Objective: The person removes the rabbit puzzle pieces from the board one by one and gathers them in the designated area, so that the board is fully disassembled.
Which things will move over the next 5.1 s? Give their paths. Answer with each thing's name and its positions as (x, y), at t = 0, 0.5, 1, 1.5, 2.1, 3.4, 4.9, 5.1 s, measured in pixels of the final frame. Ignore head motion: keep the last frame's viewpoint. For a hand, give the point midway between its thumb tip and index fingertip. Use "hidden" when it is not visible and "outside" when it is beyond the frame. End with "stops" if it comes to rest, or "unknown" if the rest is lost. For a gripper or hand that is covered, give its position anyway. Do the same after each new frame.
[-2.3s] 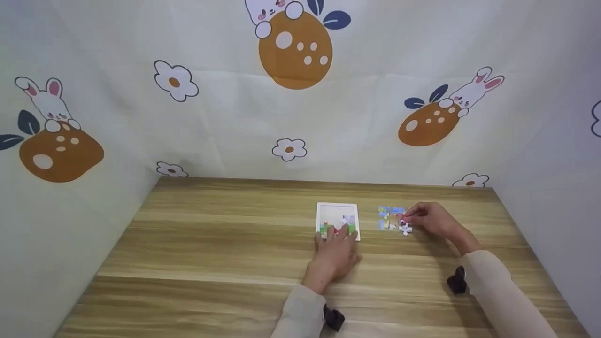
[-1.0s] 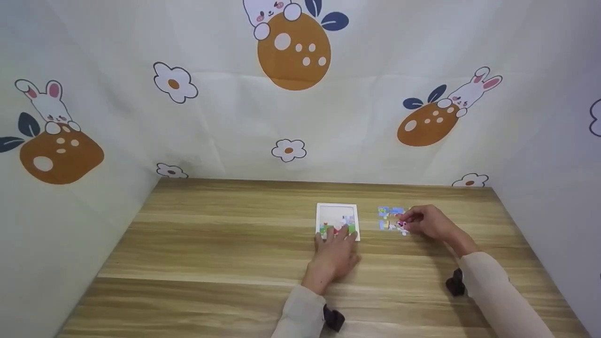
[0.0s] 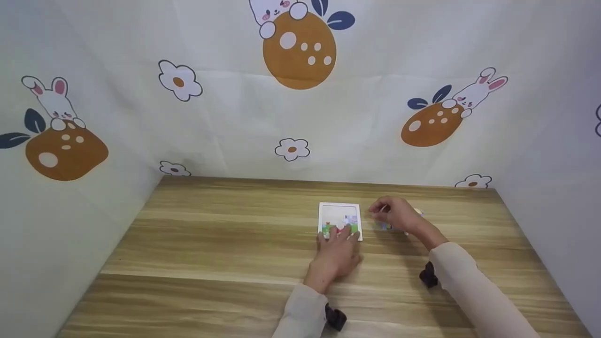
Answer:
light blue puzzle piece: (351, 220) (351, 220) (350, 220) (350, 220) (358, 216) (423, 224) hidden hidden
left hand: (357, 247) (355, 250) (354, 250) (354, 250) (354, 251) (352, 250) (363, 254) (364, 257)
right hand: (368, 216) (354, 220) (351, 221) (350, 219) (361, 215) (425, 224) (393, 216) (375, 213)

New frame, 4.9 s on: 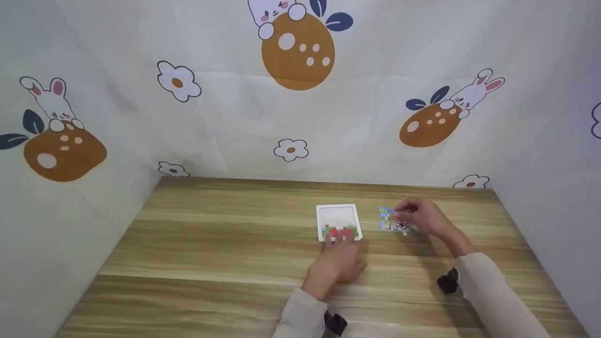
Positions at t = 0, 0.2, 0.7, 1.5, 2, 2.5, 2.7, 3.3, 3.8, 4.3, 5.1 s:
green puzzle piece with orange tab: (326, 232) (326, 232) (326, 232) (326, 232) (327, 230) (327, 230) (327, 228) (357, 223) (386, 237) (392, 240) (390, 241)
right hand: (391, 216) (373, 213) (342, 217) (327, 225) (327, 227) (326, 227) (327, 224) (358, 215) (384, 229) (390, 234) (386, 239)

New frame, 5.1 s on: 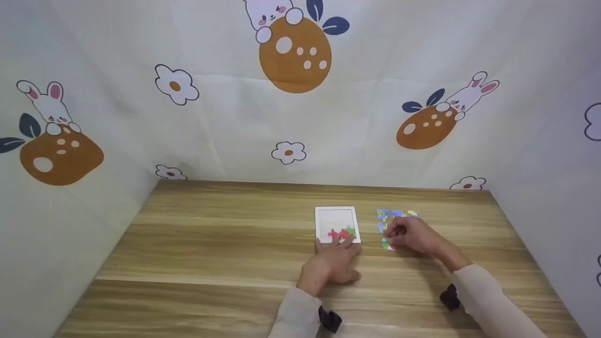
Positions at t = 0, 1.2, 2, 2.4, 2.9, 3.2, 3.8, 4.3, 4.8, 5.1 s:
red puzzle piece: (336, 234) (336, 234) (336, 234) (337, 233) (338, 229) (346, 222) (387, 230) (401, 242) stops
right hand: (384, 241) (341, 226) (337, 229) (337, 232) (340, 229) (348, 221) (388, 229) (402, 239) (404, 243) (402, 246)

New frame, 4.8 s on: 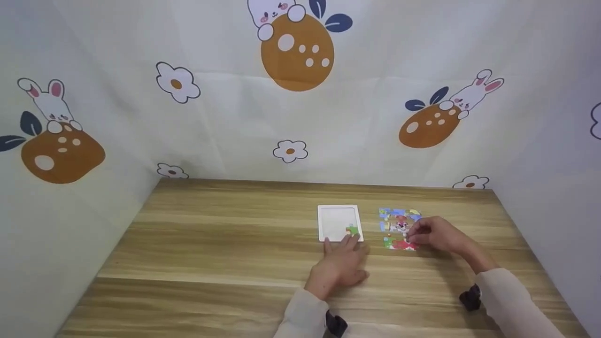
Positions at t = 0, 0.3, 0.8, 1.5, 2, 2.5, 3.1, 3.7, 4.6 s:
green and red corner puzzle piece: (352, 230) (352, 230) (352, 230) (352, 230) (352, 230) (352, 232) (352, 230) (373, 230) (430, 243)
right hand: (406, 242) (405, 245) (398, 235) (367, 222) (352, 226) (349, 233) (350, 228) (372, 226) (428, 238)

